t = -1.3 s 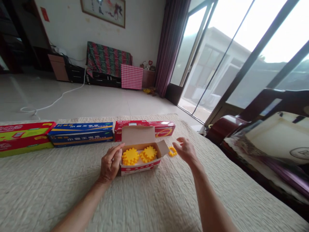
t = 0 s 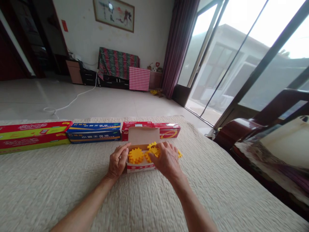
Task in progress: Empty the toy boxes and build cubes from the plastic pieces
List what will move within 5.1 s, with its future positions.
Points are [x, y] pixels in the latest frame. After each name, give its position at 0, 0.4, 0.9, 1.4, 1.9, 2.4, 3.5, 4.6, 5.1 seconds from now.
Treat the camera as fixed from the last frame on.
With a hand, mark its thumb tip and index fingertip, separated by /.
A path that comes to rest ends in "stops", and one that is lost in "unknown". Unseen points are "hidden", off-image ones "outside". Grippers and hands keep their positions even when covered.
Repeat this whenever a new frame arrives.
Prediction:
red and white cardboard box: [142, 159] [142, 159] [142, 159] [142, 159] [142, 159] [142, 159] [146, 159] [132, 169] [115, 184]
yellow toothed plastic frame piece: [180, 154] [178, 154] [176, 153] [149, 145] [131, 159] stops
left hand: [126, 150]/[131, 145] [127, 150]/[131, 145] [126, 150]/[130, 145] [126, 150]/[131, 145] [126, 149]/[132, 145] [126, 150]/[132, 145] [124, 148]/[126, 141] [118, 154]/[116, 145] [99, 166]/[98, 155]
right hand: [152, 153]/[155, 149] [173, 143]/[172, 142] [175, 154]/[177, 151] [150, 148]/[153, 140] [158, 143]/[156, 143] [161, 147]/[157, 146] [171, 141]/[169, 138] [151, 160]/[152, 150] [139, 174]/[138, 161]

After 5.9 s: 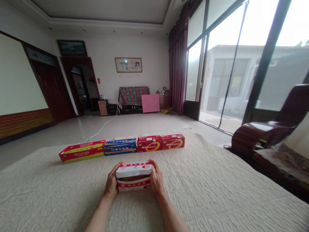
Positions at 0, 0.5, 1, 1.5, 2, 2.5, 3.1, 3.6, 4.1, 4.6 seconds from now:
left hand: [122, 168]/[123, 162] [123, 168]/[123, 162] [125, 167]/[123, 161] [121, 165]/[122, 159] [117, 164]/[124, 160] [123, 165]/[125, 160] [125, 168]/[126, 160] [125, 168]/[124, 160] [125, 165]/[125, 159] [124, 163]/[125, 159]
right hand: [152, 165]/[149, 161] [152, 162]/[148, 159] [145, 167]/[144, 163] [145, 169]/[145, 165] [145, 170]/[145, 166] [146, 169]/[144, 168] [145, 171]/[144, 169] [146, 171]/[144, 167] [143, 174]/[143, 166] [147, 180]/[144, 167]

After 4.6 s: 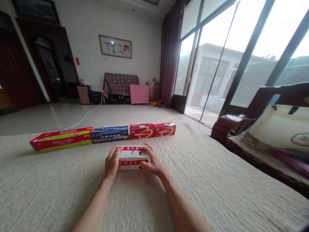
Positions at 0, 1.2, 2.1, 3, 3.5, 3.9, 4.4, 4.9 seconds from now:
red and white cardboard box: [132, 158] [117, 169] [110, 176] [111, 175] stops
left hand: [118, 148]/[119, 145] [101, 161]/[103, 156] [94, 175]/[93, 161] [96, 176]/[93, 160] [95, 175]/[92, 161] [95, 180]/[91, 165] [94, 178]/[92, 164] [95, 177]/[92, 164]
right hand: [143, 163]/[140, 151] [128, 166]/[133, 152] [123, 172]/[129, 156] [123, 170]/[128, 156] [124, 172]/[130, 157] [124, 179]/[131, 159] [126, 177]/[130, 160] [127, 173]/[131, 159]

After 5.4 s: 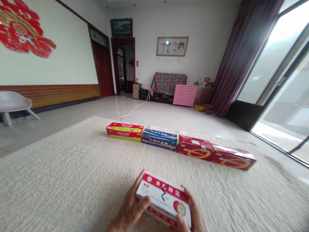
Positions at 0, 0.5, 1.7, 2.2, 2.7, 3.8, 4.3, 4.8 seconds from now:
red and white cardboard box: [164, 199] [165, 201] [165, 202] [165, 201] [167, 202] [163, 200] [164, 201] [165, 189]
yellow toothed plastic frame piece: hidden hidden [172, 198] [172, 198] [172, 198] [172, 198] [173, 199] [173, 191]
yellow toothed plastic frame piece: hidden hidden [155, 193] [155, 193] [155, 193] [155, 193] [155, 195] [155, 185]
pile of yellow plastic pieces: hidden hidden [163, 200] [163, 200] [163, 200] [163, 200] [163, 201] [164, 191]
left hand: [148, 196]/[144, 170] [151, 199]/[146, 169] [152, 201]/[148, 170] [152, 199]/[149, 172] [151, 198]/[149, 172] [137, 174]/[145, 164] [146, 179]/[153, 169] [146, 170]/[153, 161]
right hand: [181, 210]/[185, 189] [181, 207]/[175, 184] [186, 182]/[183, 174] unknown

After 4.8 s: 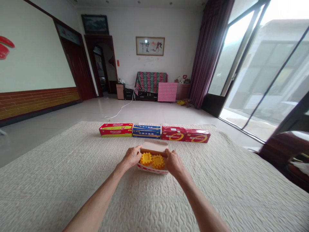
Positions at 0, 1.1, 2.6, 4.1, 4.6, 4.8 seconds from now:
red and white cardboard box: [153, 162] [150, 151] [149, 146] [154, 150] [154, 148] [154, 146]
yellow toothed plastic frame piece: [158, 161] [155, 154] hidden hidden hidden hidden
pile of yellow plastic pieces: [152, 161] [150, 154] [148, 156] [146, 170] stops
left hand: [139, 153]/[143, 146] [138, 147]/[139, 138] [136, 148]/[134, 138] [144, 147]/[141, 137] [143, 145]/[141, 136] [142, 144]/[140, 136]
right hand: [167, 157]/[164, 152] [165, 154]/[162, 147] [162, 154]/[162, 145] [166, 153]/[166, 143] [166, 152]/[166, 143] [167, 149]/[166, 142]

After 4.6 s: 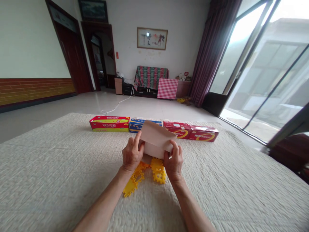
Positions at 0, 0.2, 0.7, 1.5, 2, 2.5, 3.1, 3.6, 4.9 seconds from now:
red and white cardboard box: [155, 146] [155, 143] [156, 143] [198, 178] [200, 179] [198, 177] [200, 178] [199, 177] [197, 176]
left hand: [141, 141]/[139, 130] [140, 140]/[139, 130] [141, 138]/[143, 130] [178, 159]/[174, 149] [172, 155]/[170, 147] [181, 164]/[175, 149] [180, 162]/[179, 154] [182, 163]/[184, 158] [181, 169]/[184, 164]
right hand: [170, 150]/[171, 140] [171, 148]/[170, 139] [172, 141]/[169, 133] [219, 164]/[220, 159] [236, 169]/[227, 162] [217, 174]/[217, 159] [220, 172]/[216, 166] [214, 175]/[212, 168] [213, 175]/[211, 173]

